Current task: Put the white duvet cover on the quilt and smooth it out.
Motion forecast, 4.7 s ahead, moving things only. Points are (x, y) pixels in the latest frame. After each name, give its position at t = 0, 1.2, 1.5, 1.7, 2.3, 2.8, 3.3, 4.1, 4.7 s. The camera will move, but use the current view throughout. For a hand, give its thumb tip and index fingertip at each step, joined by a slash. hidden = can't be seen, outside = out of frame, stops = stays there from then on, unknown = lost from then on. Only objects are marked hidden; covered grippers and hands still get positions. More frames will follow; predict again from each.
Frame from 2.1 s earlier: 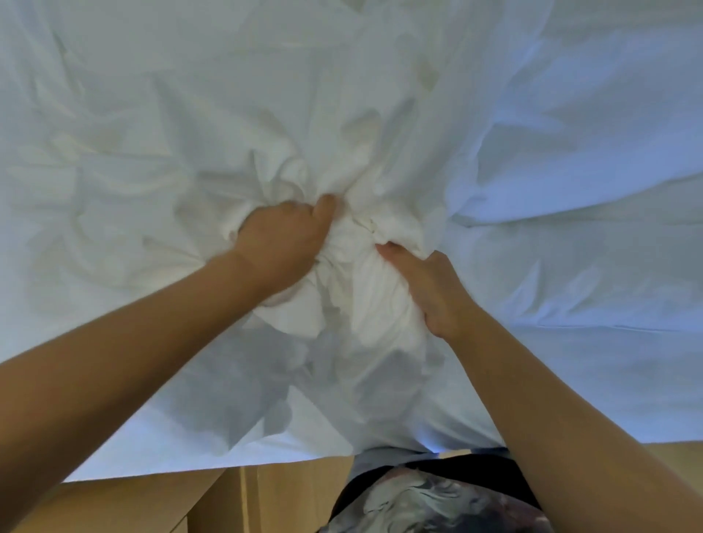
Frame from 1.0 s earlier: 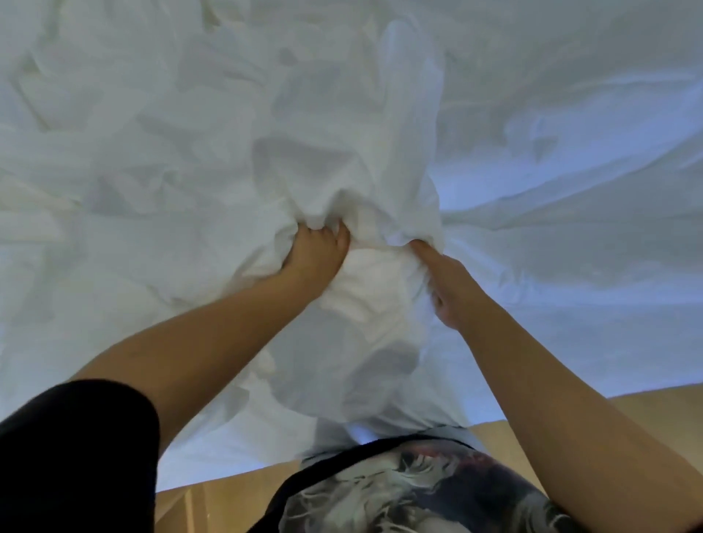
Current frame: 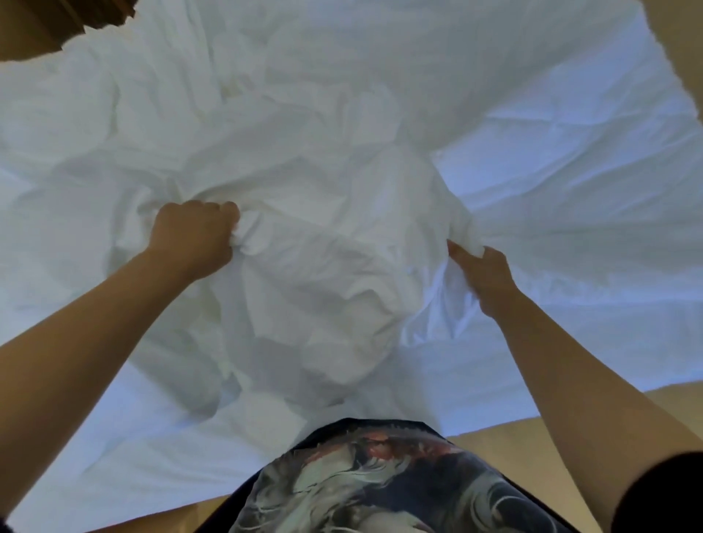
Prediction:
white duvet cover: (269, 214) (318, 181) (313, 185) (312, 185) (321, 195) (326, 167) (290, 188) (326, 132) (300, 171)
white quilt: (549, 154) (603, 86) (592, 118) (585, 125) (608, 154) (608, 88) (532, 105) (562, 84) (511, 127)
left hand: (219, 234)/(217, 216) (249, 197)/(244, 186) (224, 215)/(223, 204) (273, 239)/(267, 207) (408, 261)/(415, 238) (223, 205)/(229, 191) (236, 242)/(214, 187) (322, 176)/(325, 170) (267, 160)/(259, 141)
right hand: (441, 239)/(451, 249) (550, 168)/(550, 177) (512, 209)/(514, 219) (507, 223)/(509, 235) (495, 235)/(498, 239) (532, 164)/(548, 189) (450, 217)/(460, 233) (522, 181)/(530, 198) (409, 221)/(405, 229)

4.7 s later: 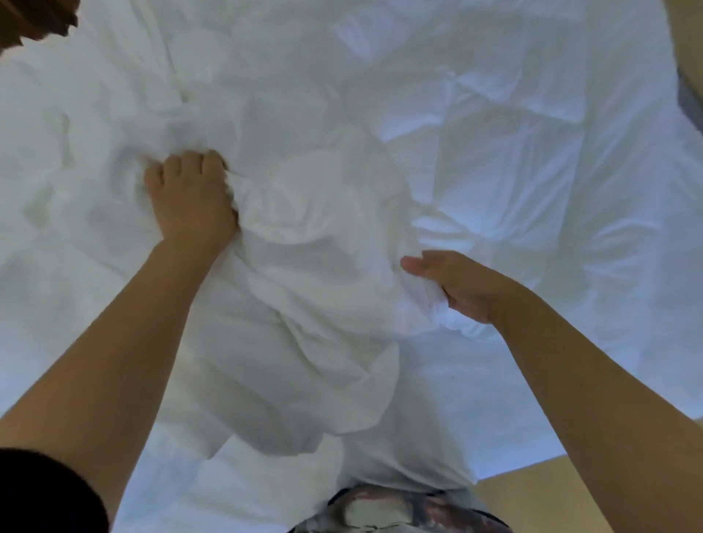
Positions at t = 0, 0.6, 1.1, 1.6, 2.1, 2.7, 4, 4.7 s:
white duvet cover: (253, 209) (310, 245) (325, 278) (311, 263) (288, 255) (281, 266) (335, 220) (349, 214)
white quilt: (516, 143) (547, 168) (535, 178) (549, 161) (518, 141) (512, 154) (557, 177) (566, 179)
left hand: (214, 195)/(204, 172) (429, 285)/(438, 294) (437, 254)/(433, 268) (415, 285)/(421, 286) (350, 203)/(364, 214) (352, 217)/(329, 214) (399, 213)/(412, 244) (393, 196)/(389, 214)
right hand: (393, 268)/(390, 270) (425, 257)/(409, 262) (445, 335)/(414, 290) (422, 243)/(407, 246) (401, 257)/(392, 249) (446, 319)/(400, 304) (436, 230)/(413, 228) (476, 251)/(430, 254)

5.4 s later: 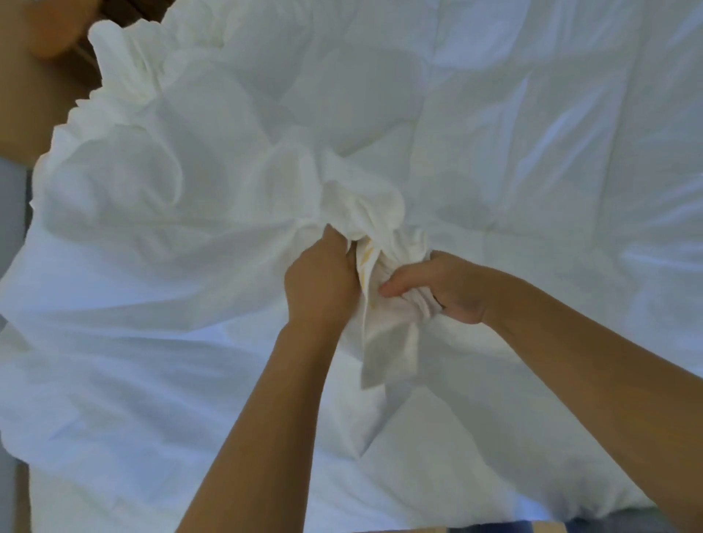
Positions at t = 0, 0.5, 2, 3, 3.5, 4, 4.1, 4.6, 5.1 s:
white duvet cover: (220, 253) (229, 248) (219, 245) outside (32, 270) (78, 256) (87, 256) (89, 272) (123, 284)
white quilt: (538, 165) (567, 186) (451, 114) outside outside outside outside outside outside
left hand: (345, 229)/(336, 234) (420, 272)/(400, 264) (319, 232)/(323, 239) (86, 213)/(104, 196) (188, 228)/(191, 203) (247, 221)/(246, 199) (234, 226)/(251, 225) (290, 262)/(271, 233) (268, 238)/(272, 241)
right hand: (378, 298)/(362, 288) (374, 318)/(367, 289) (425, 323)/(416, 233) (162, 231)/(153, 226) (215, 215)/(203, 222) (309, 217)/(283, 198) (309, 208)/(294, 199) (273, 249)/(275, 233) (324, 231)/(314, 227)

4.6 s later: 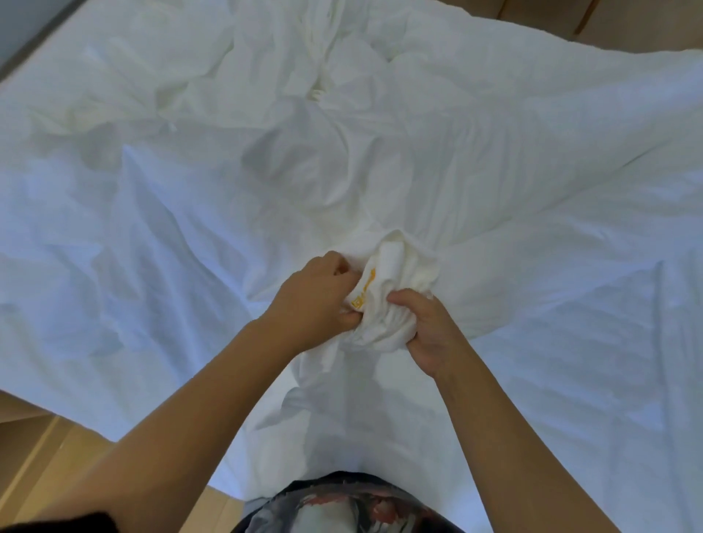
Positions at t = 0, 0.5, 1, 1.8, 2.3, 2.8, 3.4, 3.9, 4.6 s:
white duvet cover: (242, 198) (240, 212) (255, 209) (251, 219) (251, 220) (253, 222) (259, 214) (269, 219) (302, 245)
white quilt: (549, 176) (527, 182) (529, 185) (522, 195) (512, 205) (523, 208) (533, 209) (530, 220) (565, 237)
left hand: (370, 305)/(366, 271) (364, 275)/(361, 274) (380, 323)/(365, 304) (357, 288)/(364, 284) (356, 310)/(346, 306) (378, 287)/(375, 289) (372, 280)/(370, 282) (362, 303)/(366, 298) (437, 367)/(430, 362)
right hand: (376, 297)/(376, 280) (393, 295)/(390, 287) (396, 281)/(390, 283) (358, 314)/(364, 298) (428, 309)/(434, 309) (421, 318)/(418, 293) (422, 310)/(419, 295) (438, 309)/(436, 315) (441, 356)/(421, 361)

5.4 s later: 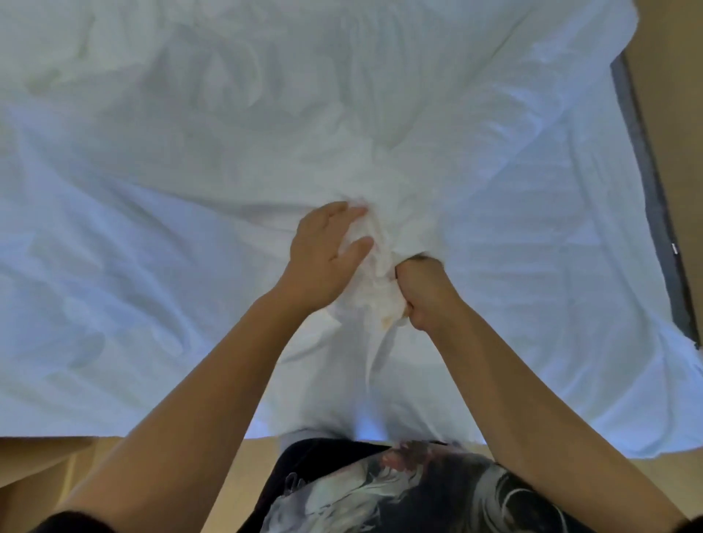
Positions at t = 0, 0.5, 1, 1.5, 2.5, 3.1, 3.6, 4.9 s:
white duvet cover: (220, 187) (419, 206) (388, 198) (419, 194) (421, 229) (442, 249) (472, 250) (195, 118)
white quilt: (472, 88) (691, 93) (588, 121) (560, 132) (586, 165) (585, 179) (602, 178) (434, 110)
left hand: (378, 240)/(368, 213) (521, 150)/(491, 160) (527, 248)/(501, 231) (533, 248)/(524, 220) (537, 263)/(521, 281) (546, 300)/(506, 283) (639, 364)/(601, 330) outside
right hand: (382, 256)/(371, 256) (635, 363)/(599, 359) (548, 319)/(535, 321) (584, 397)/(592, 399) (568, 304)/(544, 319) (547, 300)/(537, 300) (641, 344)/(637, 348) outside

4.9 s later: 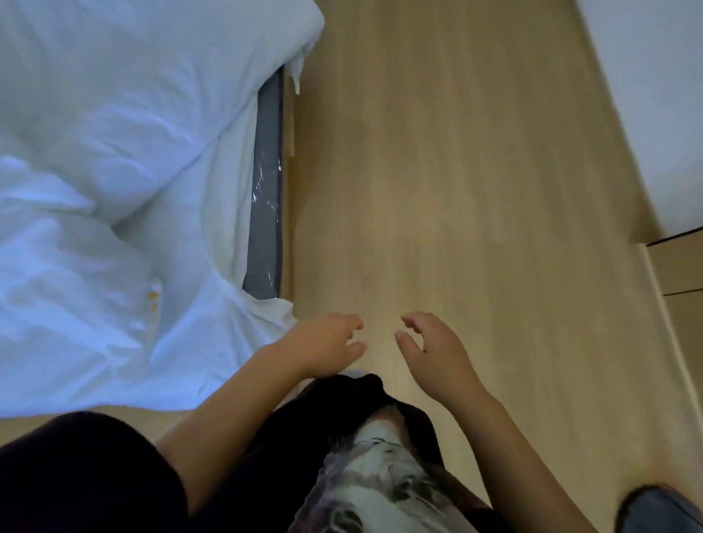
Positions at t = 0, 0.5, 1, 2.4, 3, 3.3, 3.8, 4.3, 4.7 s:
white duvet cover: (66, 275) (66, 275) (66, 275) (66, 275) (66, 275) (66, 275) outside outside outside
left hand: (364, 337)/(362, 317) (429, 150)/(416, 146) outside outside outside outside outside outside outside
right hand: (397, 327)/(397, 310) (483, 144)/(477, 143) outside outside outside outside outside outside outside

